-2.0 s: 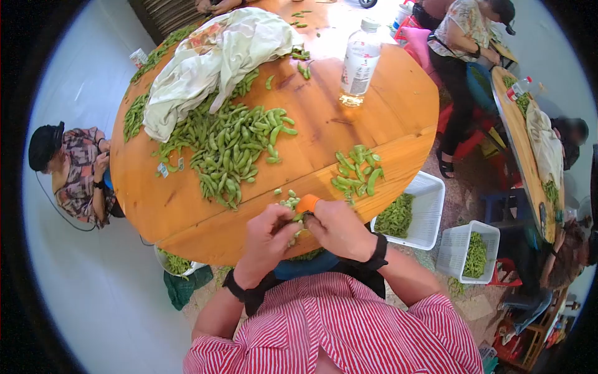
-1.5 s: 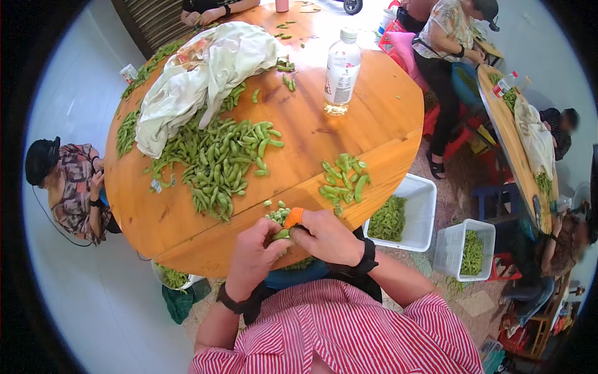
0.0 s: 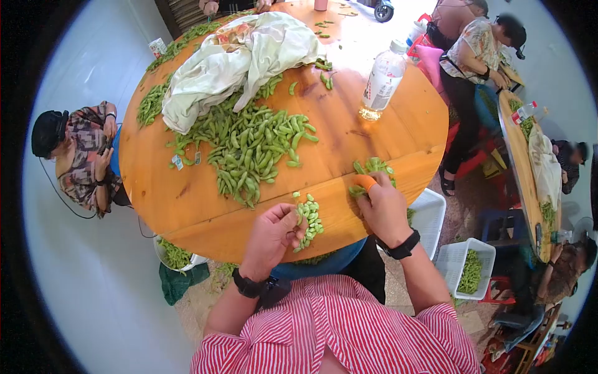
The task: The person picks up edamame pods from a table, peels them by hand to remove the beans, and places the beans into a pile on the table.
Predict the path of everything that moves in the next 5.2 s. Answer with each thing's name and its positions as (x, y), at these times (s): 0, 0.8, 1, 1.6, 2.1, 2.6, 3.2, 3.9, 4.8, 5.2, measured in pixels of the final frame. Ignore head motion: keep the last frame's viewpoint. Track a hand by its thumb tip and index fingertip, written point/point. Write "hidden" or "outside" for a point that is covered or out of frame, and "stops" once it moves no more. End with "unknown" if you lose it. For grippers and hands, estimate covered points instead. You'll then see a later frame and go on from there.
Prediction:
small black peeling knife: hidden (324, 218) (322, 217) (324, 212) (327, 216) (331, 213) (332, 211) (324, 219) (343, 203) (383, 180)
green edamame pod: (299, 216) (303, 220) (302, 218) (303, 218) (307, 221) (307, 218) (310, 221) (304, 219) (322, 201) (371, 177)
left hand: (295, 210)/(298, 212) (306, 227)/(305, 225) (303, 224)/(304, 223) (298, 215)/(307, 218) (302, 213)/(309, 216) (299, 212)/(304, 208) (307, 227)/(307, 212) (301, 222)/(305, 215) (294, 214)/(299, 204) (298, 206)/(299, 186)
right hand: (358, 195)/(364, 189) (309, 219)/(308, 218) (309, 216)/(307, 213) (310, 213)/(308, 212) (314, 218)/(314, 210) (314, 215)/(312, 210) (318, 213)/(319, 209) (312, 219)/(315, 212) (330, 202)/(334, 198) (375, 180)/(376, 170)

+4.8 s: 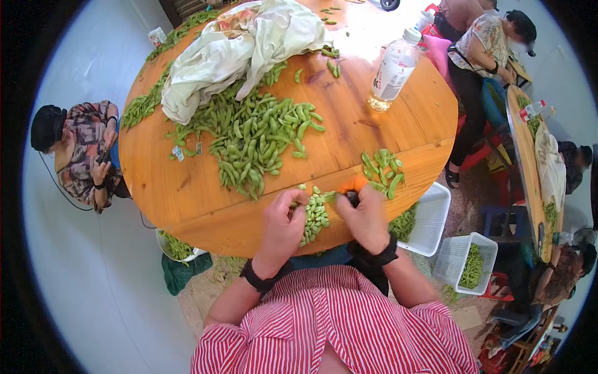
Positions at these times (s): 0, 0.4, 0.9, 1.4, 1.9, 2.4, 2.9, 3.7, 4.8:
small black peeling knife: (351, 197) (393, 175) (358, 177) (346, 191) (337, 193) (335, 196) (346, 197) (348, 197) (376, 178)
green edamame pod: (329, 195) (381, 171) hidden hidden hidden hidden hidden hidden hidden
green edamame pod: (298, 154) (298, 154) (298, 154) (297, 154) (321, 192) (327, 194) (329, 200) (327, 202) (371, 175)
left hand: (300, 208)/(305, 197) (304, 200)/(305, 179) (316, 204)/(318, 175) (296, 172)/(294, 165) (318, 195)/(317, 190) (321, 199)/(320, 191) (326, 201)/(323, 199) (319, 194)/(321, 200) (315, 212)/(310, 209)
right hand: (337, 196)/(342, 192) (384, 174)/(385, 164) (354, 184)/(354, 179) (341, 193)/(342, 186) (332, 195)/(332, 182) (334, 199)/(340, 197) (337, 200)/(333, 194) (333, 207)/(332, 196) (371, 180)/(373, 173)

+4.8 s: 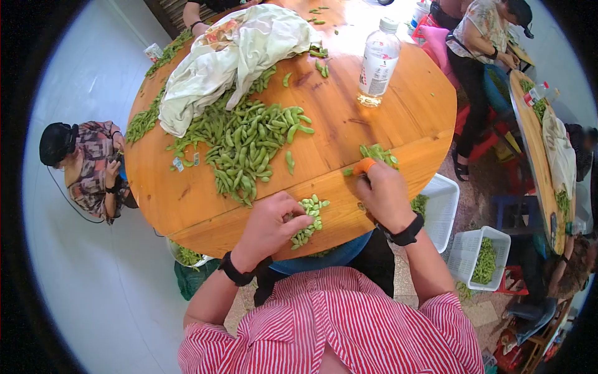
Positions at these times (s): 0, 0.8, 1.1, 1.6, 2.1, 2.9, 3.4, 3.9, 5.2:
small black peeling knife: (364, 178) (336, 189) (332, 193) (327, 199) (337, 198) (336, 198) (333, 202) (367, 177) (356, 192)
green edamame pod: (291, 161) (299, 170) (318, 192) (321, 200) (323, 201) (314, 202) (313, 203) (358, 175) hidden
left hand: (303, 215)/(298, 213) (294, 175)/(291, 172) (313, 197)/(312, 194) (315, 205)/(312, 198) (315, 206)/(313, 199) (305, 194)/(311, 199) (309, 198)/(314, 202) (299, 207)/(293, 202) (292, 135)/(288, 126)
right hand: (359, 180)/(361, 172) (333, 189)/(331, 181) (329, 194)/(325, 184) (328, 204)/(329, 194) (329, 202)/(328, 200) (322, 203)/(325, 197) (323, 204)/(323, 198) (360, 181)/(364, 171) (354, 195)/(350, 185)

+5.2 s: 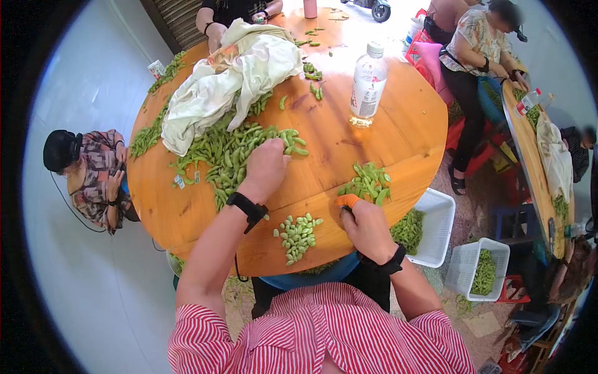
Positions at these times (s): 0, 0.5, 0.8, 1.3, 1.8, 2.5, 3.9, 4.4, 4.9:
small black peeling knife: (347, 210) (342, 206) (331, 216) (317, 222) (317, 228) (319, 234) (322, 220) (318, 214) (313, 216)
green edamame pod: hidden (306, 187) (316, 214) (311, 222) (301, 228) (294, 214) (300, 227) (290, 219) (295, 221)
left hand: (287, 157)/(283, 148) (304, 192)/(300, 188) (311, 220)/(308, 213) (309, 228)/(306, 223) (295, 228)/(299, 227) (293, 211)/(300, 216) (298, 227)/(304, 229) (282, 213)/(288, 216) (286, 216)/(289, 216)
right hand: (345, 213)/(341, 204) (338, 207)/(335, 195) (326, 217)/(324, 207) (318, 224)/(323, 222) (316, 232)/(317, 226) (316, 234)/(316, 230) (303, 221)/(304, 225) (306, 217)/(312, 222) (307, 220)/(316, 215)

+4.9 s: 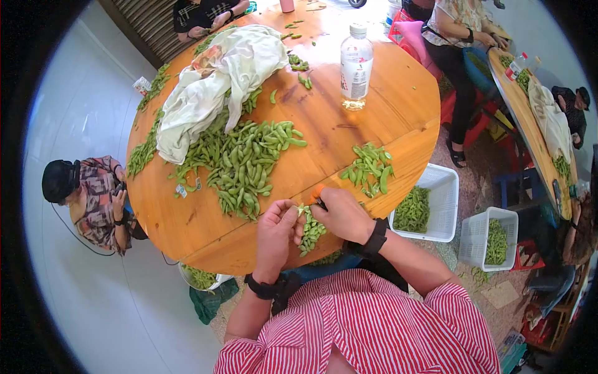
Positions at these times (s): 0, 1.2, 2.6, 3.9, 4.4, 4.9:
small black peeling knife: (320, 204) (354, 175) (323, 199) (319, 211) (318, 214) (328, 213)
green edamame pod: (303, 210) (346, 175) hidden hidden hidden hidden
green edamame pod: hidden hidden (241, 199) (308, 212) (310, 217) (312, 217)
left hand: (293, 207)/(296, 206) (289, 218)/(286, 210) (247, 204)/(236, 195) (305, 219)/(307, 215) (303, 222)/(308, 219) (307, 225)/(305, 214)
right hand: (314, 208)/(323, 202) (352, 176)/(355, 167) (322, 205)/(324, 199) (321, 216)/(322, 209) (320, 218)/(315, 208) (321, 216)/(323, 211)

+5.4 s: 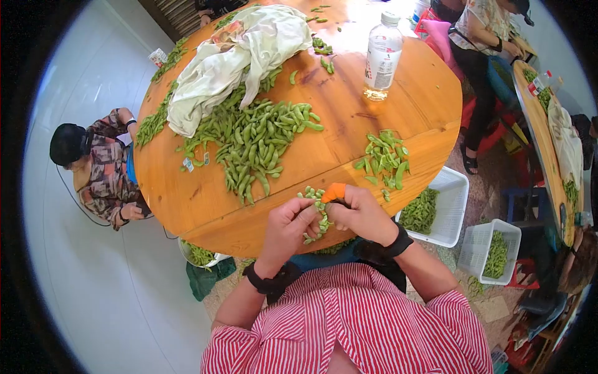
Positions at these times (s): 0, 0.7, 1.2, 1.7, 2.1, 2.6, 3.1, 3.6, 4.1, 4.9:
small black peeling knife: (339, 203) (343, 194) (337, 196) (339, 189) (338, 190) (385, 162) (346, 195) (336, 197) (327, 200) (334, 204)
green edamame pod: (320, 208) (305, 196) (317, 202) (315, 193) (318, 194) (371, 160) hidden hidden hidden hidden
green edamame pod: hidden hidden hidden hidden hidden hidden (268, 173) (316, 196) (319, 202) (318, 205)
left hand: (312, 207)/(318, 207) (296, 187)/(307, 189) (310, 197)/(317, 204) (309, 194)/(306, 192) (318, 203)/(315, 199) (284, 191)/(284, 182) (269, 180)/(266, 172) (309, 202)/(310, 197) (314, 208)/(311, 200) (315, 206)/(312, 201)
right hand: (330, 208)/(324, 209) (329, 196)/(329, 199) (321, 203)/(321, 196) (326, 195)/(333, 190) (326, 195)/(333, 188) (372, 163)/(375, 152) (343, 195)/(342, 190) (326, 198)/(323, 187) (329, 202)/(327, 193) (328, 206)/(326, 200)

